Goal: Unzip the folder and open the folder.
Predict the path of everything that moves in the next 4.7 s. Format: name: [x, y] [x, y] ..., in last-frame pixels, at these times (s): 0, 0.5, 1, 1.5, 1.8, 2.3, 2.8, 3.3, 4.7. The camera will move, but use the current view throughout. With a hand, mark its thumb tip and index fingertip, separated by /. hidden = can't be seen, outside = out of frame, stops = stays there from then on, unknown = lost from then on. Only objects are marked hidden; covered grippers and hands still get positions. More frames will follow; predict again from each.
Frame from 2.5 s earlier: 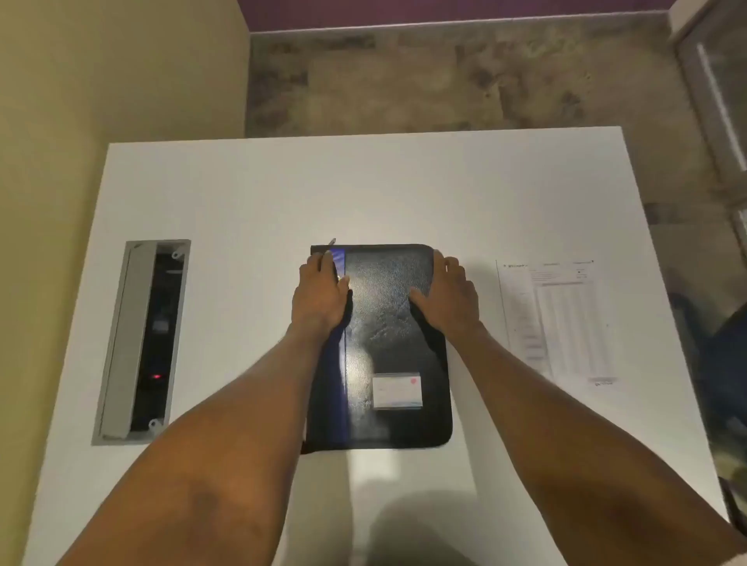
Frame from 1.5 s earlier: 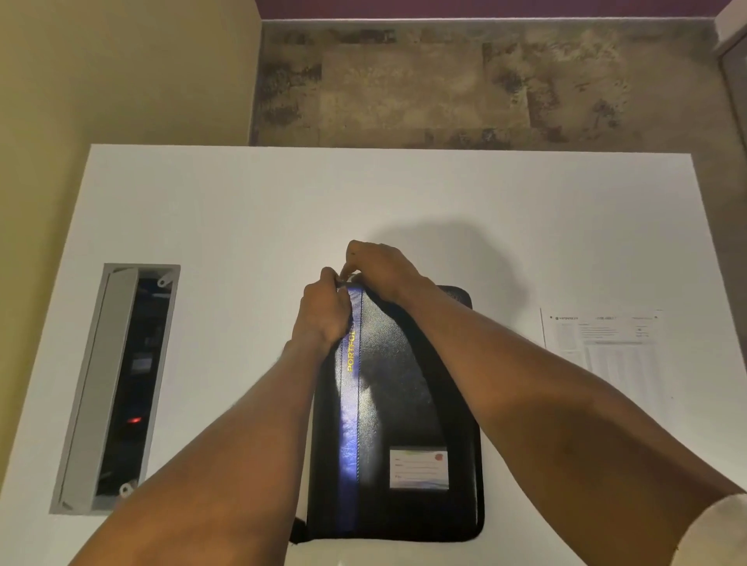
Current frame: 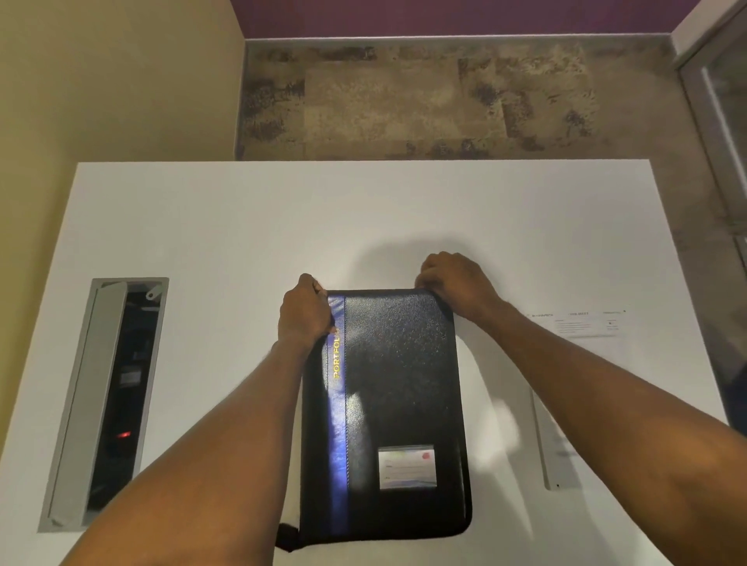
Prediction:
black zippered portfolio folder: [385, 414] [380, 425] [378, 423] [371, 419] [365, 419] [365, 417] [371, 414] [372, 408] [401, 406]
left hand: [313, 296]/[321, 298] [324, 301]/[335, 304] [313, 318]/[324, 306] [470, 349]/[435, 296] [462, 347]/[439, 304] [460, 345]/[438, 305] [442, 407]/[429, 348] outside/[406, 478] outside/[431, 499]
right hand: [423, 283]/[418, 289] [456, 307]/[450, 308] [468, 353]/[463, 352] [466, 362]/[463, 368] [473, 369]/[466, 373] [471, 435]/[467, 425] [478, 483]/[467, 474] [478, 487]/[466, 483] outside

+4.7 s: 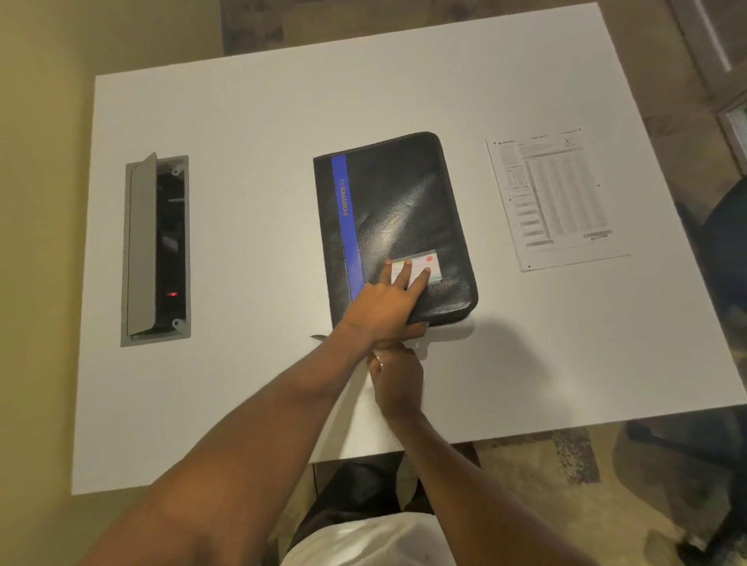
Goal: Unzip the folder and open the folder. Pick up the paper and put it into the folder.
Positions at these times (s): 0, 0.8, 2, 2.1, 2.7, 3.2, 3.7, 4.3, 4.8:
black zippered portfolio folder: [394, 230] [376, 232] [324, 258] [324, 258] [319, 262] [308, 261] stops
left hand: [425, 326]/[422, 269] [376, 329]/[358, 281] [246, 356]/[263, 363] [247, 358]/[264, 363] [305, 311]/[318, 313] [463, 211]/[441, 198] [539, 214]/[524, 215] [542, 197]/[508, 208] [537, 199]/[516, 210]
right hand: [371, 356]/[373, 365] [406, 339]/[408, 318] [418, 348]/[417, 303] [418, 350]/[417, 303] [420, 313]/[422, 282] [537, 215]/[559, 181] [605, 195]/[625, 181] [604, 193]/[617, 182] [606, 197]/[619, 185]

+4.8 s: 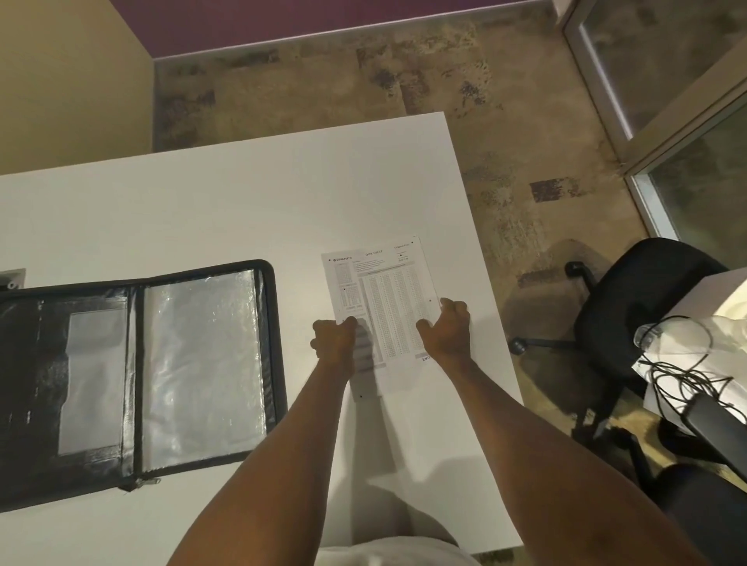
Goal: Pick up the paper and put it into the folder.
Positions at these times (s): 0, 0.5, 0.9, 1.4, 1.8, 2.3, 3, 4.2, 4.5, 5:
printed white paper sheets: [383, 313] [387, 313] [376, 319] [369, 320] [361, 310] [375, 312] [356, 311] [229, 333] [243, 317] [249, 306]
left hand: [355, 324]/[343, 329] [346, 338]/[358, 331] [326, 333]/[335, 323] [320, 325]/[325, 310] [328, 316]/[322, 297] [340, 325]/[338, 308] [330, 331]/[327, 314] [140, 335]/[143, 326] [142, 295]/[144, 297] [147, 293]/[157, 292]
right hand: [422, 322]/[442, 304] [421, 322]/[441, 305] [416, 303]/[439, 291] [394, 309]/[392, 289] [390, 313]/[403, 302] [392, 324]/[408, 307] [379, 328]/[391, 304] [234, 322]/[239, 308] [250, 307]/[256, 308] [259, 299]/[261, 293]

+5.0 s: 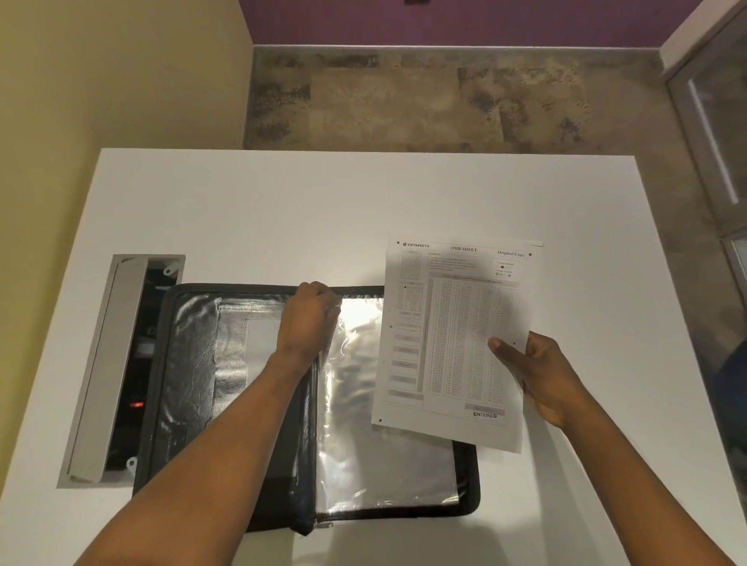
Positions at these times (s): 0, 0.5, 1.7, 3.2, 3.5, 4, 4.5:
printed white paper sheets: [455, 342] [463, 333] [465, 311] [455, 243] [427, 196] [367, 187] [356, 196]
left hand: [331, 307]/[337, 307] [339, 312]/[339, 314] [353, 298]/[345, 308] [328, 294]/[331, 305] [331, 309]/[334, 312] [350, 306]/[350, 304] [347, 310]/[346, 307]
right hand: [494, 342]/[485, 332] [501, 333]/[492, 326] [502, 315]/[494, 307] [492, 262]/[487, 250] [464, 212]/[463, 197] [409, 185]/[403, 171] [393, 193]/[385, 183]

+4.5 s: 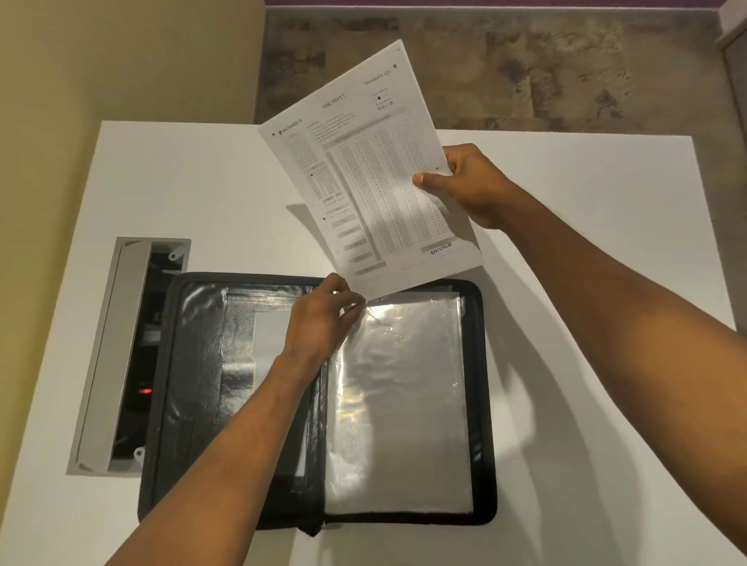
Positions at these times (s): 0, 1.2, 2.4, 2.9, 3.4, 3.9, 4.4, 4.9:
printed white paper sheets: [373, 181] [366, 227] [375, 229] [381, 245] [386, 262] [389, 290] [391, 306] [392, 334]
left hand: [361, 305]/[359, 302] [441, 293]/[445, 298] [455, 298]/[455, 287] [448, 297]/[452, 294] [452, 285]/[455, 287] [451, 289]/[455, 290] [451, 291]/[455, 289] [447, 295]/[453, 298]
right hand: [416, 178]/[407, 166] [393, 216]/[388, 209] [403, 222]/[400, 215] [409, 235]/[410, 233] [422, 239]/[423, 246] [433, 273]/[432, 265] [448, 258]/[452, 257] [450, 251]/[443, 248]

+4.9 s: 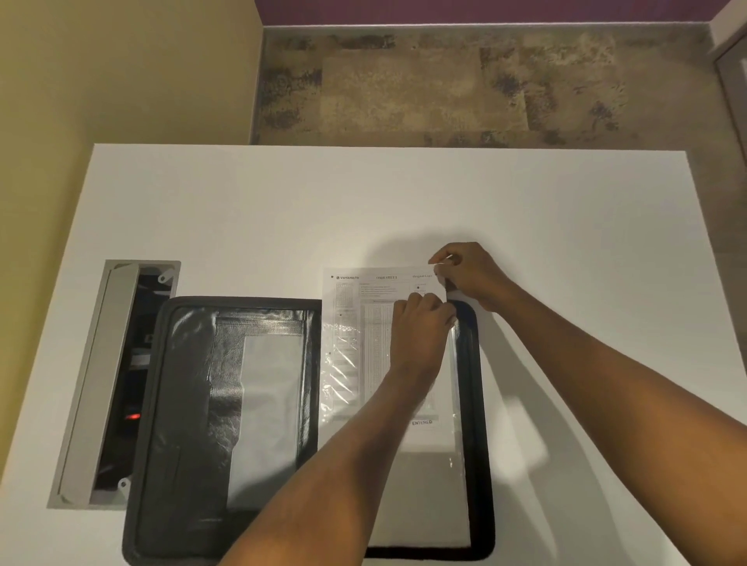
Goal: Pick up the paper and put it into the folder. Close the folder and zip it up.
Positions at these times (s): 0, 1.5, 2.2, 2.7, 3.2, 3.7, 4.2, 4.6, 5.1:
black zippered portfolio folder: [312, 426] [312, 426] [312, 426] [312, 426] [312, 426] [314, 429] [338, 449] [342, 471] [393, 505]
printed white paper sheets: [385, 356] [388, 420] [403, 433] stops
left hand: [441, 316]/[447, 319] [347, 315]/[351, 327] [357, 327]/[364, 311] [386, 415]/[400, 368] [329, 363]/[322, 324] [164, 377]/[143, 365] [175, 390]/[171, 399] [163, 407]/[160, 423] [260, 408]/[251, 433]
right hand: [444, 271]/[436, 267] [444, 327]/[446, 328] [449, 327]/[454, 329] [419, 440]/[411, 412] [453, 530]/[459, 519] [464, 543]/[470, 531] outside/[508, 550] outside/[471, 553] outside

